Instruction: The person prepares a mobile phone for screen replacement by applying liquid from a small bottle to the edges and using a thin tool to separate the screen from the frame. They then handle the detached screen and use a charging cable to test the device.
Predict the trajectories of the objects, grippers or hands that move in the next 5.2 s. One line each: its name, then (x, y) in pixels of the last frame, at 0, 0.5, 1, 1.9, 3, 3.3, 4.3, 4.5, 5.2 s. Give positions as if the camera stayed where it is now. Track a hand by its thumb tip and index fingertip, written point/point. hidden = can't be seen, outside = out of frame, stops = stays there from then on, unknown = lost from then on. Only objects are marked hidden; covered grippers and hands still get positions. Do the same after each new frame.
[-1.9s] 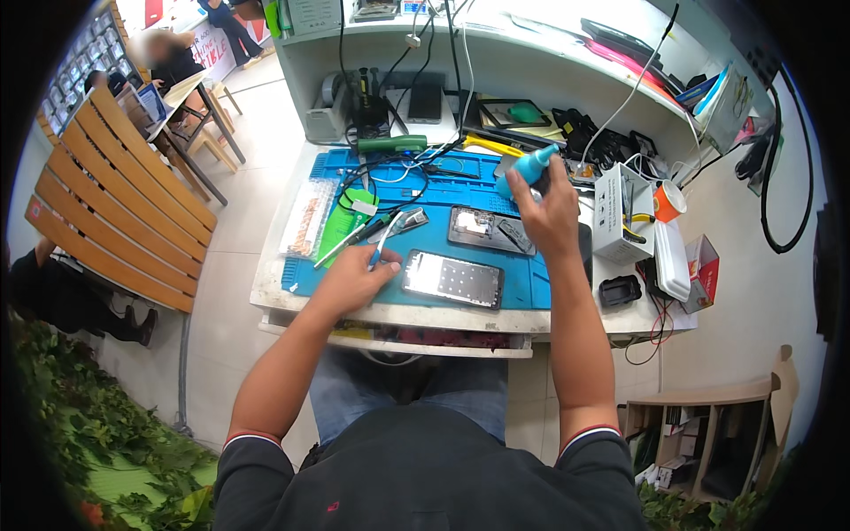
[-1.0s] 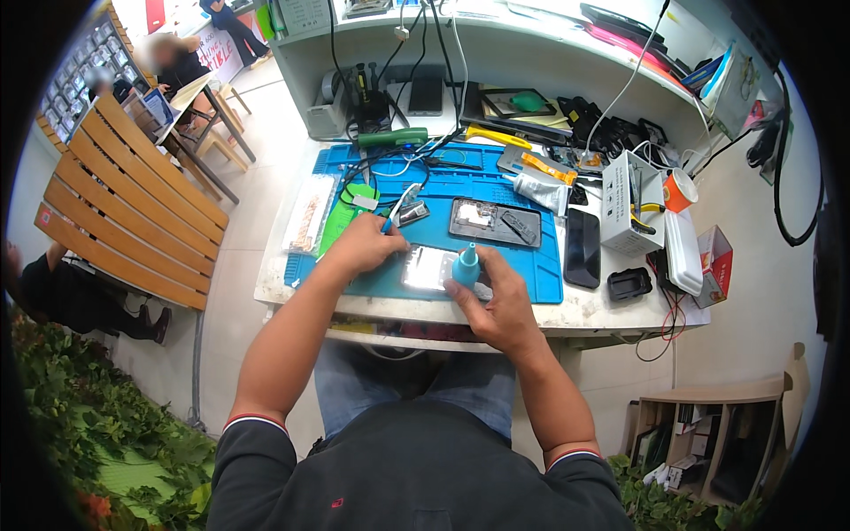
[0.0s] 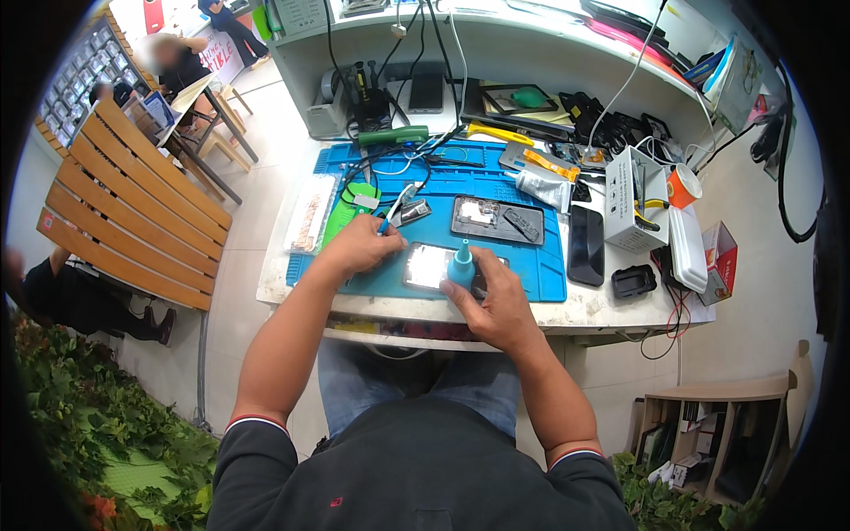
small blue squeeze bottle: (461, 268) (455, 267) (448, 265) (457, 251) (437, 251) (444, 249) (610, 302) (622, 292) (613, 292)
blue and white toothbrush: (388, 220) (393, 223) (404, 237) (354, 243) (351, 272) (353, 273) (328, 262) (348, 254) (358, 283)
left hand: (406, 243)/(398, 247) (408, 246)/(397, 247) (409, 249)/(397, 249) (347, 255)/(347, 244) (347, 275)/(345, 272) (346, 276)/(344, 273) (324, 270)/(328, 264) (339, 265)/(343, 253) (362, 294)/(378, 267)
right hand: (442, 288)/(459, 255) (438, 290)/(453, 256) (434, 288)/(447, 256) (445, 277)/(453, 240) (476, 251)/(459, 240) (484, 252)/(465, 240) (588, 302)/(613, 291) (597, 297)/(628, 289) (473, 307)/(484, 259)

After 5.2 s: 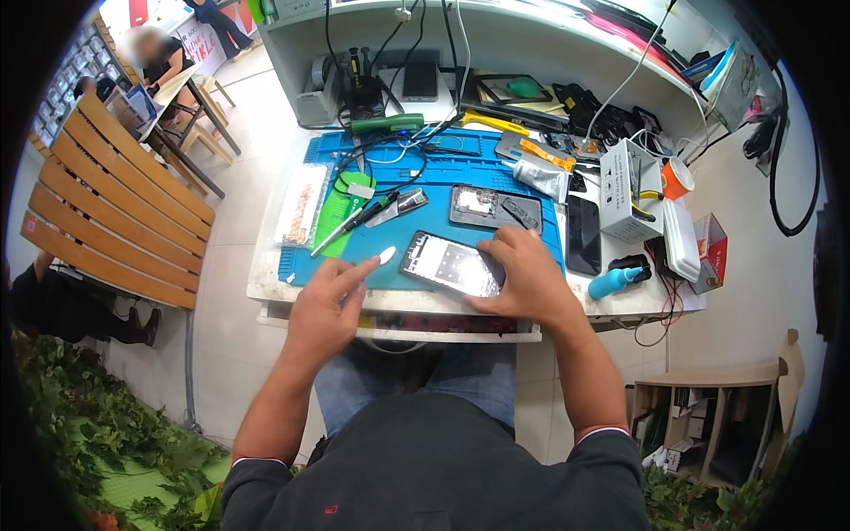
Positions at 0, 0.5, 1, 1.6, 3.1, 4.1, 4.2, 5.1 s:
blue and white toothbrush: (356, 276) (384, 262) (376, 268) (380, 260) (378, 256) (350, 246) (335, 257) (382, 239)
phone screen panel with silver backing: (453, 265) (448, 280) (445, 279) (444, 279) (447, 278) (435, 276) (434, 273) (442, 271)
left hand: (360, 287)/(377, 259) (380, 276)/(403, 253) (370, 281)/(396, 257) (374, 272)/(400, 253) (375, 266)/(402, 250) (353, 255)/(366, 228) (347, 259)/(357, 235) (415, 252)/(416, 243)
right hand: (473, 299)/(484, 249) (454, 315)/(476, 275) (456, 316)/(476, 275) (454, 317)/(474, 275) (456, 314)/(475, 274) (457, 304)/(456, 253) (459, 297)/(452, 247) (396, 341)/(408, 286)

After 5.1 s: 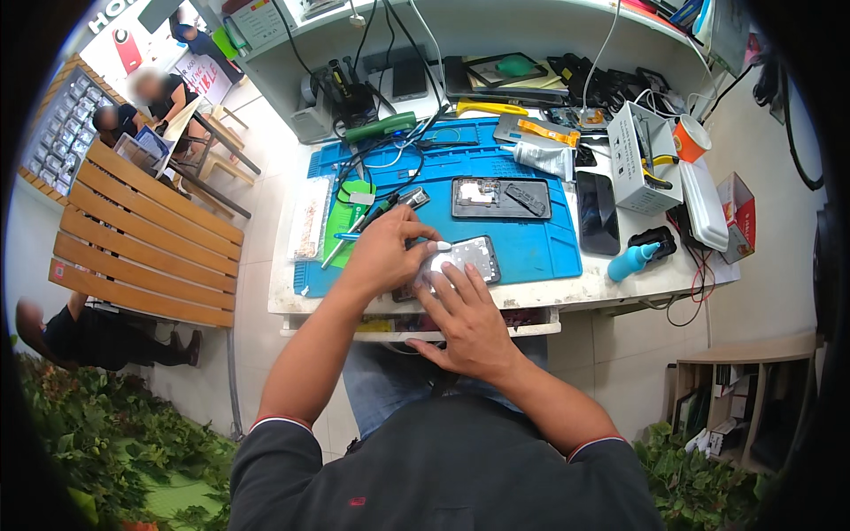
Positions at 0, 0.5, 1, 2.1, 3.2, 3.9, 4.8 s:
blue and white toothbrush: (390, 242) (370, 255) (342, 265) (364, 260) (372, 257) (447, 345) (481, 317)
left hand: (425, 251)/(425, 242) (412, 255)/(411, 244) (388, 261)/(386, 252) (404, 256)/(403, 246) (408, 256)/(407, 248) (503, 386)/(523, 327) (551, 337)/(550, 283)
right hand: (414, 342)/(419, 287) (412, 343)/(419, 288) (410, 344)/(418, 288) (610, 267)/(506, 220) (610, 264)/(543, 293) (617, 275)/(526, 244) (688, 371)/(642, 326)

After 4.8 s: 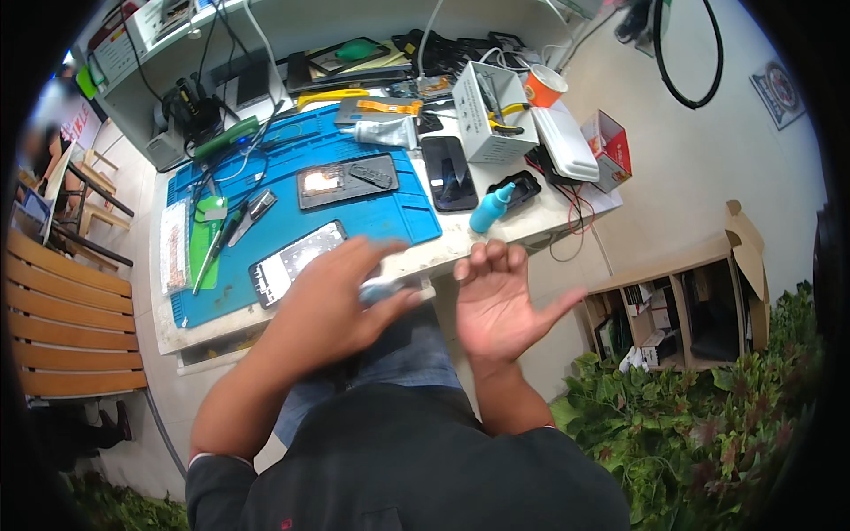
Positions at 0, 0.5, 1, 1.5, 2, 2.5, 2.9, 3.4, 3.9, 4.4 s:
small blue squeeze bottle: (490, 210) (484, 202) (472, 267) (458, 274) (457, 275) (422, 148) (462, 203) (461, 198) (470, 207) (470, 207)
blue and white toothbrush: (341, 300) (452, 192) (387, 248) (381, 261) (383, 262) (354, 133) (433, 187) (438, 179) (404, 180) (244, 258)
left hand: (418, 301)/(402, 249) (484, 226)/(466, 202) (414, 268)/(472, 242) (416, 260)/(453, 249) (414, 264)/(451, 249) (436, 186)/(416, 146) (470, 227)/(452, 199) (466, 221)/(450, 183) (468, 210)/(409, 151) (277, 255)/(254, 217)
right hand: (583, 296)/(513, 265) (605, 286)/(566, 248) (577, 255)/(521, 214) (556, 247)/(495, 212) (553, 246)/(489, 213) (573, 262)/(523, 224) (596, 269)/(563, 228) (596, 269)/(563, 227) (580, 268)/(549, 276) (517, 268)/(474, 309)

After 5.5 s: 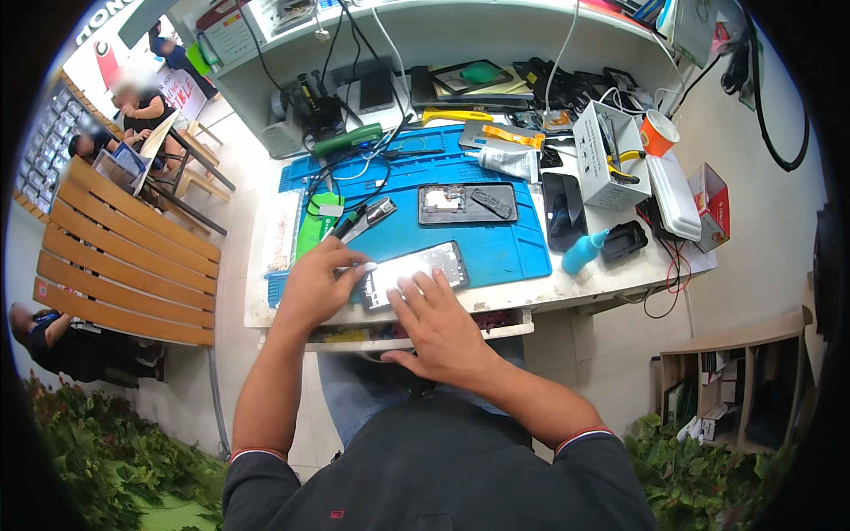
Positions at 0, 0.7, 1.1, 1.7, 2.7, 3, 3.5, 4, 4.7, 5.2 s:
blue and white toothbrush: (328, 275) (383, 233) (424, 201) (430, 206) (428, 208) (430, 201) (442, 212) (446, 222) (442, 216) (412, 190)
left hand: (365, 269)/(367, 261) (415, 255)/(424, 246) (438, 248)/(452, 244) (440, 245)/(455, 241) (442, 257)/(455, 255) (440, 246)/(454, 243) (446, 257)/(461, 257) (447, 260)/(463, 258) (449, 258)/(465, 255) (435, 234)/(450, 228)

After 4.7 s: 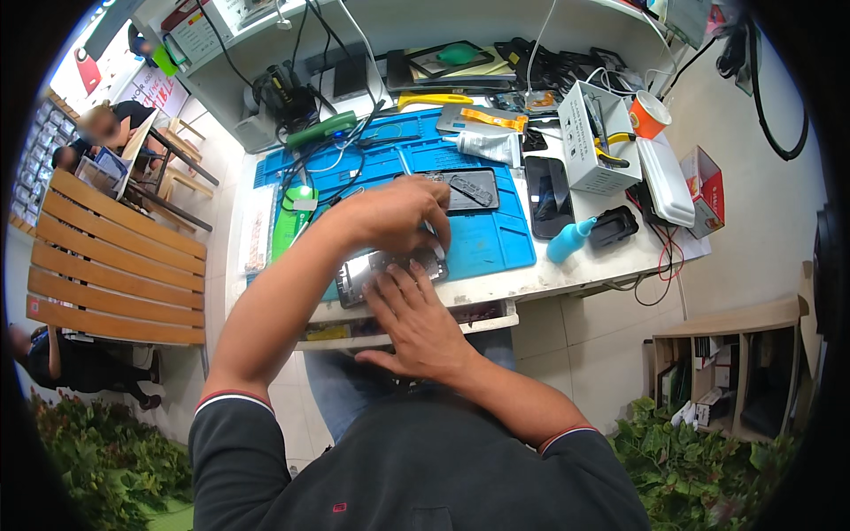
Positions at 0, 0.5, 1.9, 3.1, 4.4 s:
blue and white toothbrush: (418, 206) (386, 180) (292, 260) (375, 238) (363, 236)
left hand: (427, 250)/(444, 246) (413, 225)/(428, 218) (338, 261)/(338, 253) (420, 236)/(418, 226) (414, 237)/(412, 228)

